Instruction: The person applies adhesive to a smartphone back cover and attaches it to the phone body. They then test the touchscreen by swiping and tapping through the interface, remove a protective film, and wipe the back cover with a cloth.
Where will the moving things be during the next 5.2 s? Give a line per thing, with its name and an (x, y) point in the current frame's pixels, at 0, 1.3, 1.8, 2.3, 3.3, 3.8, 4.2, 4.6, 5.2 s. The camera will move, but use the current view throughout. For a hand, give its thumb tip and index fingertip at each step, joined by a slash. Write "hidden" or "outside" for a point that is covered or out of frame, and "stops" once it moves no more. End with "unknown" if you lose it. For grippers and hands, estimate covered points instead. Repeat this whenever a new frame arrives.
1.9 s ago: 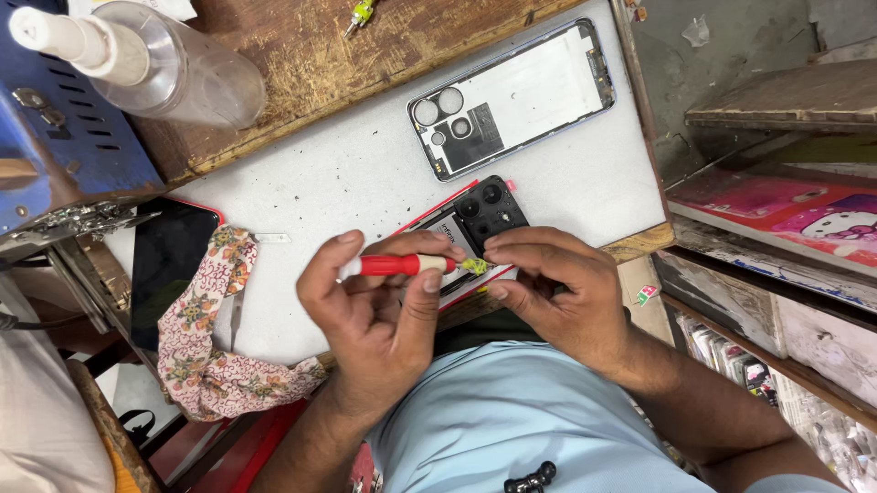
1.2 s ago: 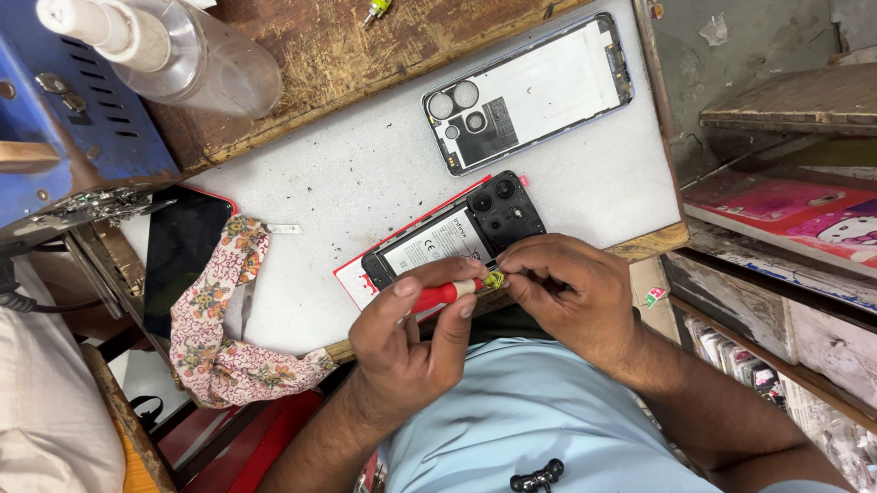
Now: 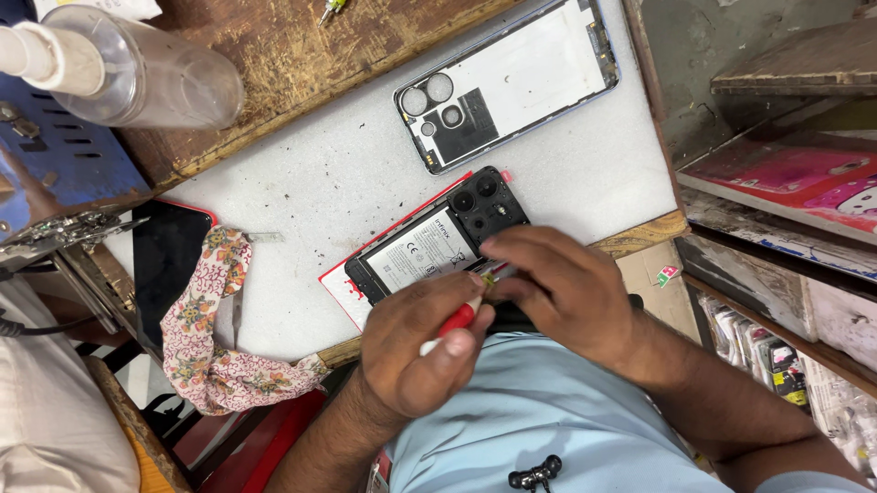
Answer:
red and white screwdriver: (459, 319) (471, 270) (481, 262) (479, 256) (486, 269) (500, 273) (397, 237) (313, 208) (313, 208)
black smartphone with WD screen film: (437, 240) (451, 232) (451, 232) (445, 235) (435, 240) (437, 237) (442, 255) (446, 249) (407, 249)
left hand: (488, 302)/(477, 305) (496, 280)/(501, 272) (515, 281)/(534, 263) (511, 269)/(533, 257) (508, 286)/(547, 279) (515, 289)/(550, 281) (322, 201)/(333, 144) (442, 299)/(403, 219) (391, 290)/(373, 262)
right hand: (511, 287)/(508, 256) (625, 201)/(615, 194) (610, 211)/(605, 200) (559, 220)/(544, 189) (559, 222)/(549, 185) (557, 222)/(547, 187) (558, 222)/(543, 191) (492, 275)/(493, 226) (506, 273)/(513, 229)

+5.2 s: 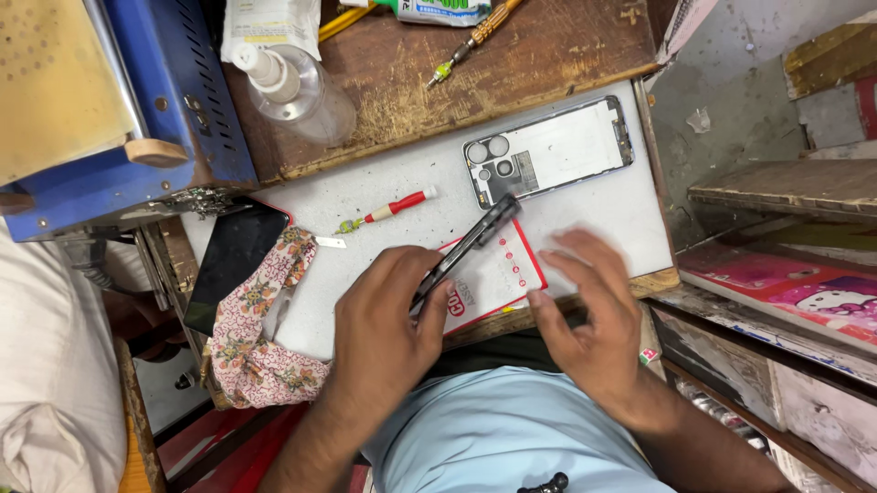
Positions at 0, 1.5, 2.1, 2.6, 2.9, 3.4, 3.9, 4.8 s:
black smartphone with WD screen film: (459, 255) (437, 256) (481, 244) (497, 226) stops
left hand: (444, 284)/(435, 258) (475, 314)/(379, 240) (502, 326)/(446, 263) (449, 381)/(432, 307) (475, 355)/(456, 304) (437, 342)/(436, 322) (465, 362)/(472, 321) (421, 336)/(442, 315)
right hand: (533, 287)/(547, 248) (490, 265)/(463, 266) (544, 224)/(463, 230) (567, 216)/(473, 207) (564, 218)/(469, 211) (570, 215)/(470, 210) stops

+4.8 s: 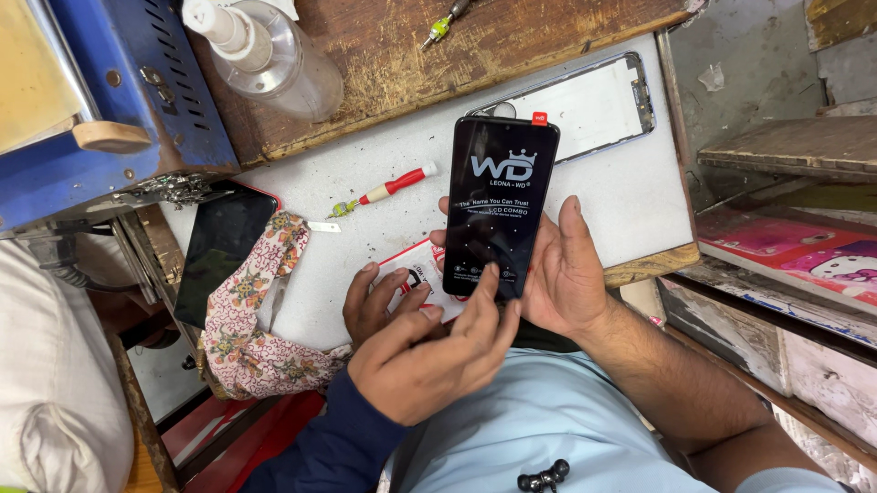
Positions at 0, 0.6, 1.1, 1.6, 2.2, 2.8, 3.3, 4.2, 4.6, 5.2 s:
black smartphone with WD screen film: (499, 210) (495, 212) (497, 213) (492, 216) (507, 218) (503, 223) (501, 247) (495, 302) (458, 294) (408, 247)
left hand: (419, 319)/(440, 297) (420, 325)/(461, 298) (413, 305)/(404, 297) (464, 321)/(461, 292) (491, 333)/(459, 282) (491, 328)/(467, 283) (466, 339)/(471, 304) (460, 351)/(462, 324) (391, 317)/(495, 299) (353, 274)/(448, 238)
right hand: (580, 194)/(472, 188) (574, 196)/(464, 195) (580, 198)/(471, 190) (572, 200)/(472, 188) (593, 208)/(476, 193) (574, 215)/(466, 201) (519, 274)/(490, 253) (493, 287)/(487, 266) (487, 277)/(459, 214) (443, 331)/(458, 222)

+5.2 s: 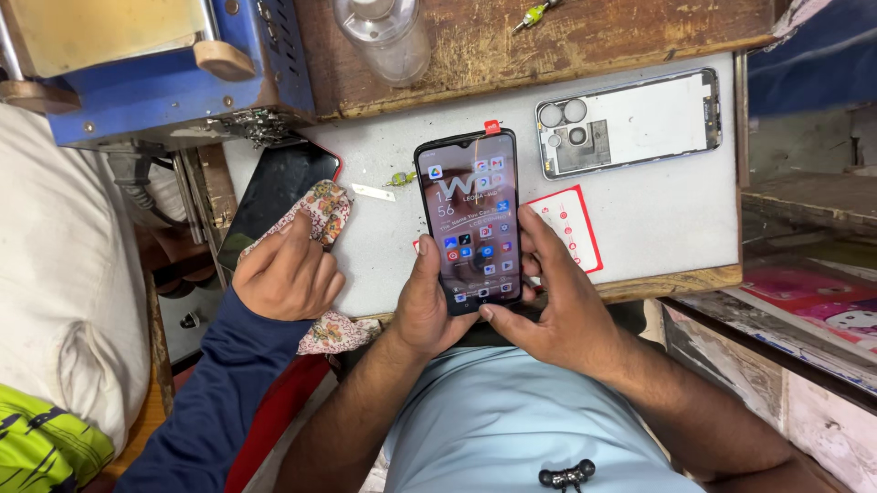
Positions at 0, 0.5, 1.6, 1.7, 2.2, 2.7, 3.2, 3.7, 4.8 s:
black smartphone with WD screen film: (471, 222) (473, 226) (483, 234) (478, 233) (472, 228) (464, 227) (464, 227) (545, 281) (558, 333)
left hand: (418, 238)/(510, 221) (423, 244)/(514, 229) (428, 259)/(516, 238) (428, 256)/(502, 222) (418, 252)/(509, 225) (407, 245)/(508, 232) (409, 247)/(505, 231) (479, 321)/(520, 283) (503, 353)/(498, 325)
right hand: (488, 312)/(525, 205) (502, 257)/(527, 181) (497, 268)/(539, 186) (531, 255)/(540, 191) (472, 311)/(524, 213) (486, 315)/(516, 213) (489, 311)/(531, 216) (572, 257)/(577, 225) (597, 343)/(615, 303)

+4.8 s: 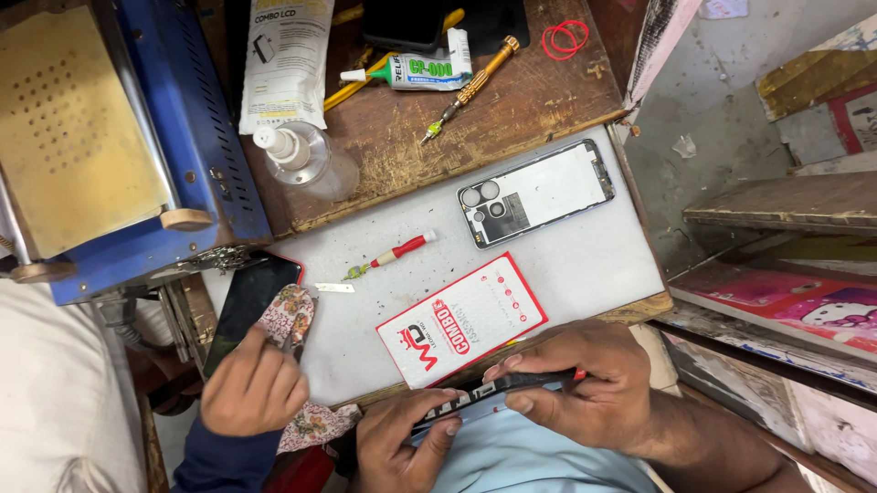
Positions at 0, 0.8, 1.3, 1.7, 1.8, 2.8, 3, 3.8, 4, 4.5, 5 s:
black smartphone with WD screen film: (491, 394) (407, 352) (413, 325) (418, 284) (416, 288) (449, 342) (411, 356) (422, 372) (436, 380) (368, 364) (433, 353)
red rubber band: (567, 37) (567, 37) (567, 37) (567, 37) (567, 37) (567, 37) (567, 37) (488, 247) (467, 302) (438, 330) (430, 350)
left hand: (457, 420)/(447, 394) (415, 380)/(404, 331) (370, 387)/(397, 317) (356, 322)/(408, 266) (363, 326)/(403, 269) (427, 361)/(430, 334) (398, 360)/(383, 339) (397, 365)/(411, 320) (415, 366)/(441, 336) (349, 360)/(357, 329) (414, 364)/(411, 336)
right hand: (510, 401)/(516, 361) (449, 393)/(437, 343) (465, 364)/(449, 360) (483, 266)/(410, 289) (480, 261)/(407, 286) (466, 363)/(461, 331) (538, 112)/(538, 100) (470, 295)/(460, 293) (462, 331)/(459, 318) (545, 304)/(537, 321) (454, 406)/(455, 376)

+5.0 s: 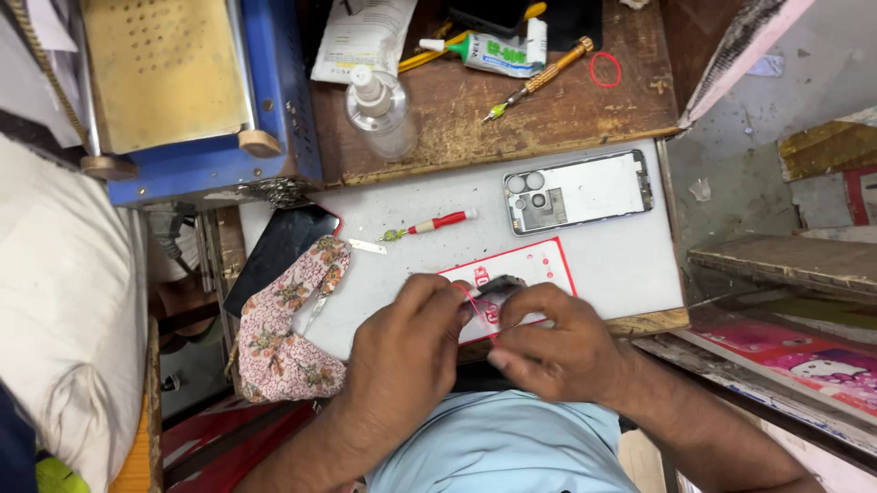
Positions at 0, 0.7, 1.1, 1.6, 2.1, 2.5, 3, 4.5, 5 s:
black smartphone with WD screen film: (480, 315) (460, 333) (460, 341) (429, 266) (427, 278) (482, 274) (481, 283) (522, 272) (525, 271)
red rubber band: (478, 311) (480, 307) (478, 327) (479, 315) (450, 332) (483, 329) (493, 339) (516, 313) (519, 316)
left hand: (460, 322)/(461, 294) (458, 313)/(468, 289) (461, 340)/(469, 306) (358, 295)/(418, 229) (347, 271)/(459, 252) (461, 292)/(436, 231) (515, 343)/(456, 243) (494, 346)/(469, 293) (499, 369)/(481, 318)
right hand: (491, 369)/(497, 340) (509, 338)/(518, 272) (500, 328)/(479, 279) (481, 314)/(496, 277) (492, 331)/(481, 284) (542, 272)/(469, 263) (524, 310)/(502, 271) (595, 244)/(508, 229) (598, 242)/(507, 229)

